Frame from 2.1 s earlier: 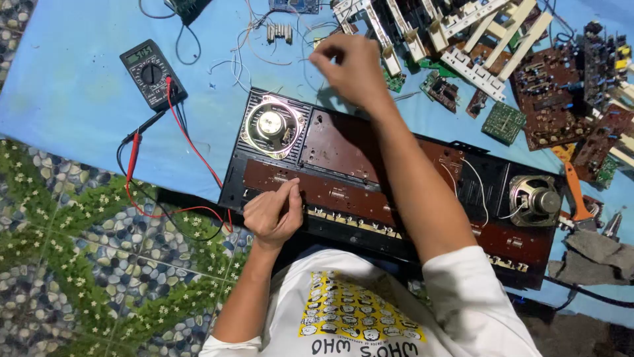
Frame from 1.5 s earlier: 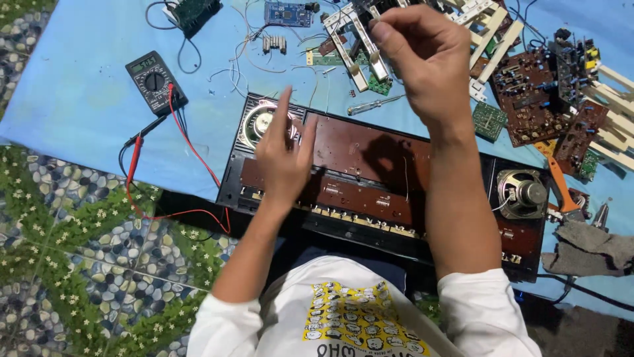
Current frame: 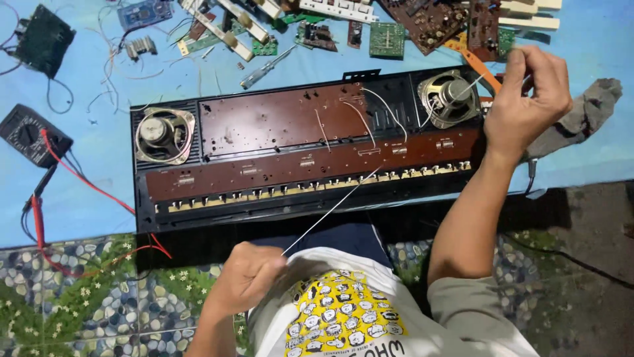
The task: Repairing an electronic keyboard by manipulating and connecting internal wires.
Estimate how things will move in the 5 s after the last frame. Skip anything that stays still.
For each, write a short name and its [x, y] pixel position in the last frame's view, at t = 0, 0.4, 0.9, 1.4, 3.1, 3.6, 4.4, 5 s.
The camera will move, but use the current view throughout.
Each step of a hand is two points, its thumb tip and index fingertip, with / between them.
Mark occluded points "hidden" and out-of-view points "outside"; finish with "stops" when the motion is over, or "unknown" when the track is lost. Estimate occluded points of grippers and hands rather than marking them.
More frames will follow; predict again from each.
thin white wire: [374, 173] [447, 190] [325, 204] [380, 224] [294, 17] [285, 52] stops
left hand: [281, 263]/[264, 283] [251, 265]/[255, 288] [361, 274]/[349, 269] [320, 285]/[291, 292] outside outside outside outside
right hand: [515, 52]/[517, 46] [526, 124]/[526, 120] [397, 233]/[400, 230] [422, 183]/[422, 178] outside outside [349, 2]/outside [368, 22]/outside

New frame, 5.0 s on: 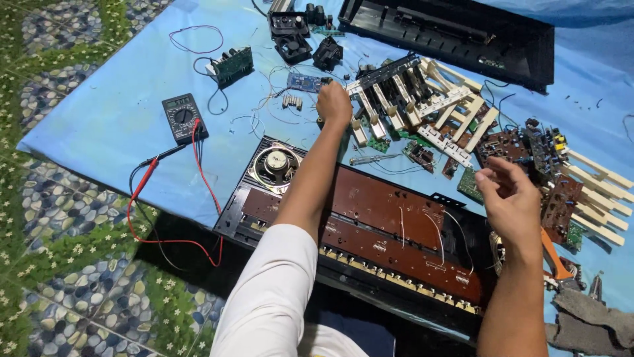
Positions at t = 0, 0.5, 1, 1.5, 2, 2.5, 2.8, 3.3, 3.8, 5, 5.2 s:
thin black wire: [335, 84] [341, 72] [418, 53] [486, 214] [523, 219] [505, 263] [469, 286] [447, 283] [423, 294] stops
left hand: [338, 94]/[339, 100] [344, 84]/[345, 88] [412, 41]/[421, 48] [456, 255]/[470, 244] [430, 296]/[437, 294] [409, 299]/[412, 279] [420, 262]/[419, 227] [419, 259]/[425, 252] [399, 263]/[408, 266] [415, 298]/[421, 279] [416, 297]/[422, 289]
right hand: [481, 178]/[489, 162] [497, 187]/[506, 169] [492, 192]/[502, 169] [498, 190]/[481, 182] [516, 226]/[504, 216] [517, 269]/[508, 259] [483, 300]/[476, 286] [466, 310]/[456, 297] [450, 324]/[439, 313] [429, 312]/[426, 302] [426, 313]/[422, 304]

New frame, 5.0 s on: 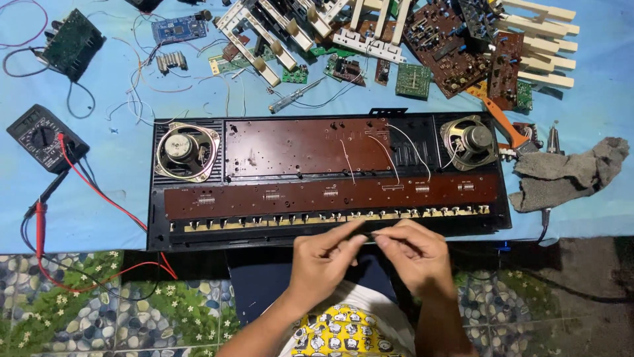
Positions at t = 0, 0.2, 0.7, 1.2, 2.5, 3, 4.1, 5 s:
thin black wire: [371, 235] [370, 236] [369, 230] [377, 233] [349, 262] stops
left hand: [359, 243]/[361, 220] [359, 243]/[363, 232] [349, 235]/[353, 229] [363, 250]/[369, 229] [346, 271]/[336, 284] [347, 273]/[339, 279] [347, 279]/[340, 284] [348, 288]/[346, 290]
right hand: [380, 244]/[376, 236] [377, 247]/[371, 239] [385, 237]/[382, 233] [384, 235]/[383, 232] [354, 269]/[353, 259] [355, 268]/[354, 261] stops

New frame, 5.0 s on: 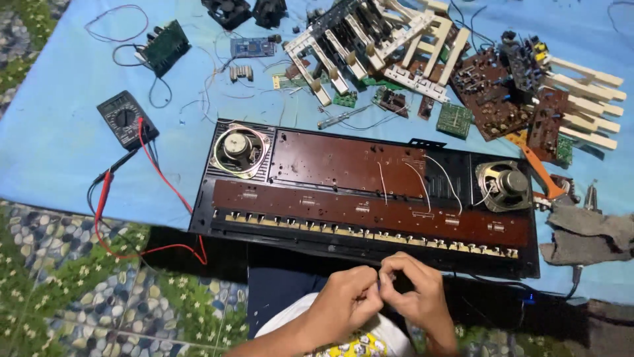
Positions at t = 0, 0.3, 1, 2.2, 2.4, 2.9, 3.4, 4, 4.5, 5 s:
thin black wire: [379, 275] [386, 262] [364, 241] [381, 242] [424, 212] [439, 205] [440, 212] [442, 217] stops
left hand: [376, 295]/[373, 296] [363, 272]/[357, 283] [358, 215]/[373, 217] [370, 236]/[393, 232] [366, 241]/[379, 221] [342, 210]/[333, 189] [339, 209]/[334, 187] stops
right hand: [382, 283]/[383, 276] [397, 276]/[399, 273] [362, 265]/[363, 251] [380, 253]/[387, 244] [428, 221]/[431, 213] [421, 147]/[424, 145] [424, 146]/[424, 145] [423, 148]/[423, 148] [426, 150]/[426, 150] [427, 151]/[427, 152]

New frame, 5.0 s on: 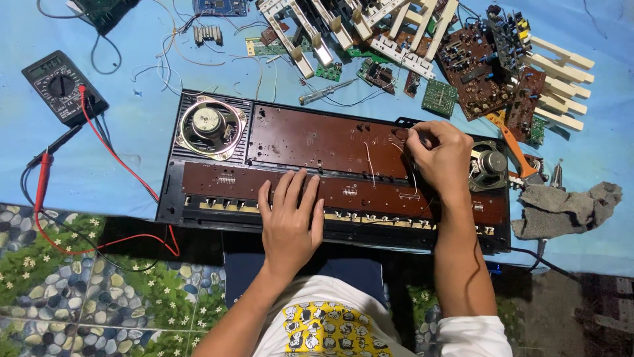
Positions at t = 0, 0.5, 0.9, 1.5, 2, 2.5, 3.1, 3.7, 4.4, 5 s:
right hand: [412, 134]/[412, 135] [414, 131]/[415, 131] [426, 133]/[425, 129] [413, 132]/[414, 128] [411, 131]/[412, 132] [410, 133]/[410, 133] [410, 134]/[411, 134] [406, 134]/[407, 134] [404, 133]/[401, 133] [401, 138]/[400, 134]

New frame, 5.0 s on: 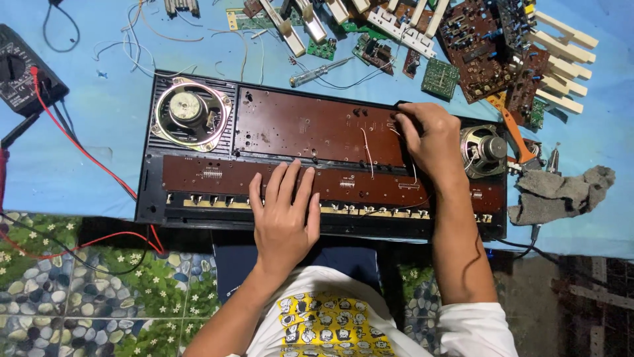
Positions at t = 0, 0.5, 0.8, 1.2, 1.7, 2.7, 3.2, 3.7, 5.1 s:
thin black wire: [426, 198] [422, 204] [422, 204] [386, 211] [413, 215] [483, 198] [477, 194] [474, 192] [464, 198]
left hand: [316, 192]/[313, 169] [317, 194]/[314, 171] [315, 194]/[311, 171] [315, 193]/[312, 171] [323, 192]/[319, 166] [405, 132]/[403, 93] [396, 133]/[405, 97] [381, 133]/[401, 94] [397, 137]/[409, 95]
right hand: [400, 116]/[400, 112] [396, 119]/[402, 106] [385, 205]/[385, 194] [382, 217]/[376, 211] [399, 223]/[387, 219] [465, 204]/[491, 199] [462, 201]/[487, 193] [463, 199]/[486, 192] [452, 201]/[476, 192]

